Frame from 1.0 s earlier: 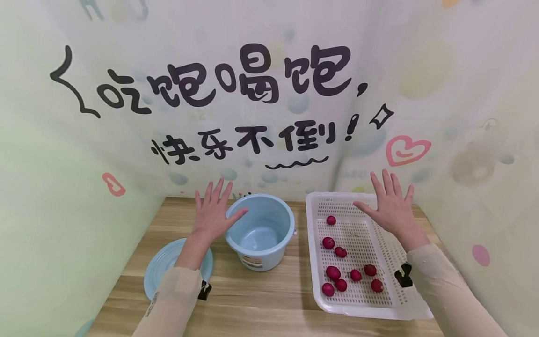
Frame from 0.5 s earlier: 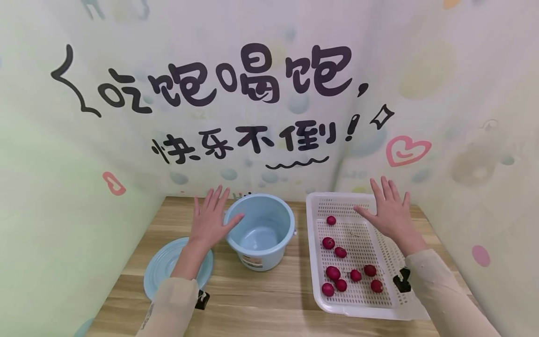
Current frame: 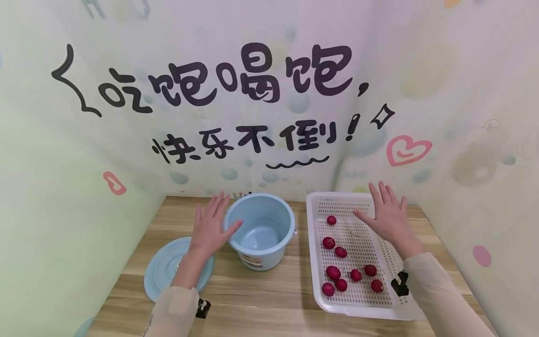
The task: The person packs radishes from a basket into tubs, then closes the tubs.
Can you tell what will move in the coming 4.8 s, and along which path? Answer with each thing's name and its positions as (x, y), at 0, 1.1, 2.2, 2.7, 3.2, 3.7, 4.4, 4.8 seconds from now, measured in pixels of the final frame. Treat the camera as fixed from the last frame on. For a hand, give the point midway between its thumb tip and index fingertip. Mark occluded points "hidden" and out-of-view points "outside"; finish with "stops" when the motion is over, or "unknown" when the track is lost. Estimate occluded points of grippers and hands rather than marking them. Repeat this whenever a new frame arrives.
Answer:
red radish: (328, 242) (328, 242) (328, 242) (328, 242) (327, 242) (327, 241) (331, 235) (333, 230)
left hand: (235, 208) (231, 219) (228, 227) stops
right hand: (361, 197) (356, 208) (333, 234) (328, 241) (326, 242) (326, 241) (331, 237) (333, 231)

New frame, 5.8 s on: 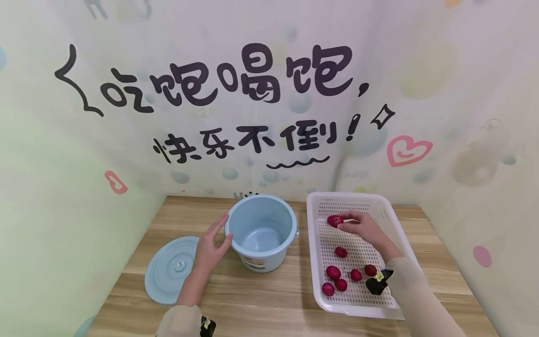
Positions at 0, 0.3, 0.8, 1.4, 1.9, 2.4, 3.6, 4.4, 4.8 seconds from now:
red radish: (336, 221) (334, 218) (326, 215) (307, 213) (292, 215) (282, 219) (251, 250) stops
right hand: (336, 222) (334, 219) (326, 216) (307, 213) (291, 215) (284, 218) (290, 216) (315, 214) (321, 218)

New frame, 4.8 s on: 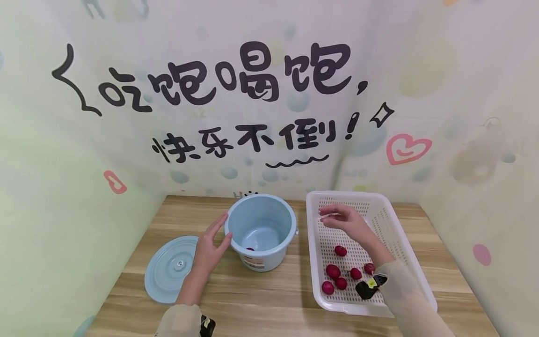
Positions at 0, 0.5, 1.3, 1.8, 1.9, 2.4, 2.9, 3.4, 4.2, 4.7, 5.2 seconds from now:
red radish: (333, 271) (333, 271) (333, 271) (333, 271) (333, 270) (335, 283) (339, 289) (335, 273) (326, 235) (316, 222) (302, 218)
right hand: (321, 217) (327, 223) (332, 237) (331, 262) (332, 265) (329, 276) (334, 285) (332, 270) (324, 234) (314, 222) (300, 217)

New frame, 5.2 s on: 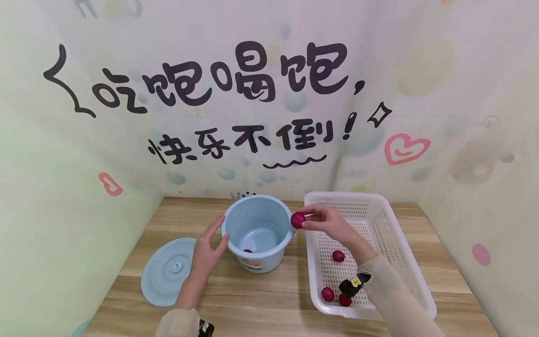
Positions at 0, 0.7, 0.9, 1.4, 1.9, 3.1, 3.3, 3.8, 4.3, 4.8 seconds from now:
red radish: (298, 220) (282, 221) (280, 220) (269, 240) stops
right hand: (298, 218) (282, 219) (280, 219) (281, 219) (289, 215) (307, 206) (313, 208) (323, 215) (331, 227) (336, 245)

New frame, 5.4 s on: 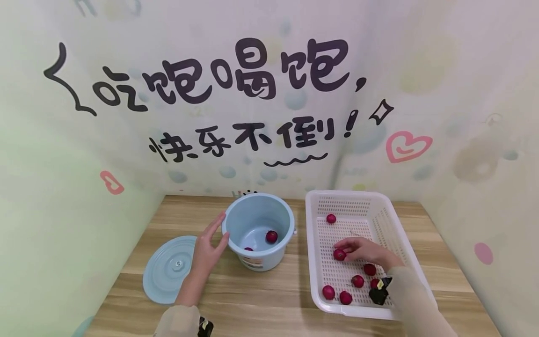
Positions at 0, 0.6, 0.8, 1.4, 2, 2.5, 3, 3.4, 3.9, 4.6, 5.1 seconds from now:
red radish: (339, 254) (339, 253) (338, 252) (337, 246) (337, 240) (337, 238) (333, 235) (328, 233) (320, 230) (308, 224) (296, 222)
right hand: (337, 253) (337, 253) (337, 251) (337, 246) (337, 240) (337, 236) (335, 233) (331, 233) (323, 228) (311, 220) (301, 217)

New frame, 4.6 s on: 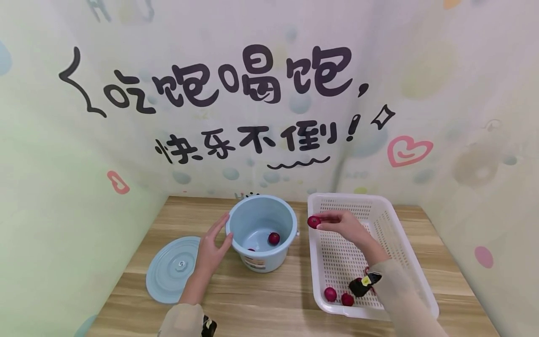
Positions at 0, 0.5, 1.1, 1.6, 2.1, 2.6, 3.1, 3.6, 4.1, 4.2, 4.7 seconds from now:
red radish: (314, 222) (303, 219) (295, 220) (290, 221) (253, 245) stops
right hand: (314, 222) (304, 218) (295, 219) (291, 220) (289, 218) (300, 220) (318, 229) (328, 241) (329, 253) (328, 255) (325, 270)

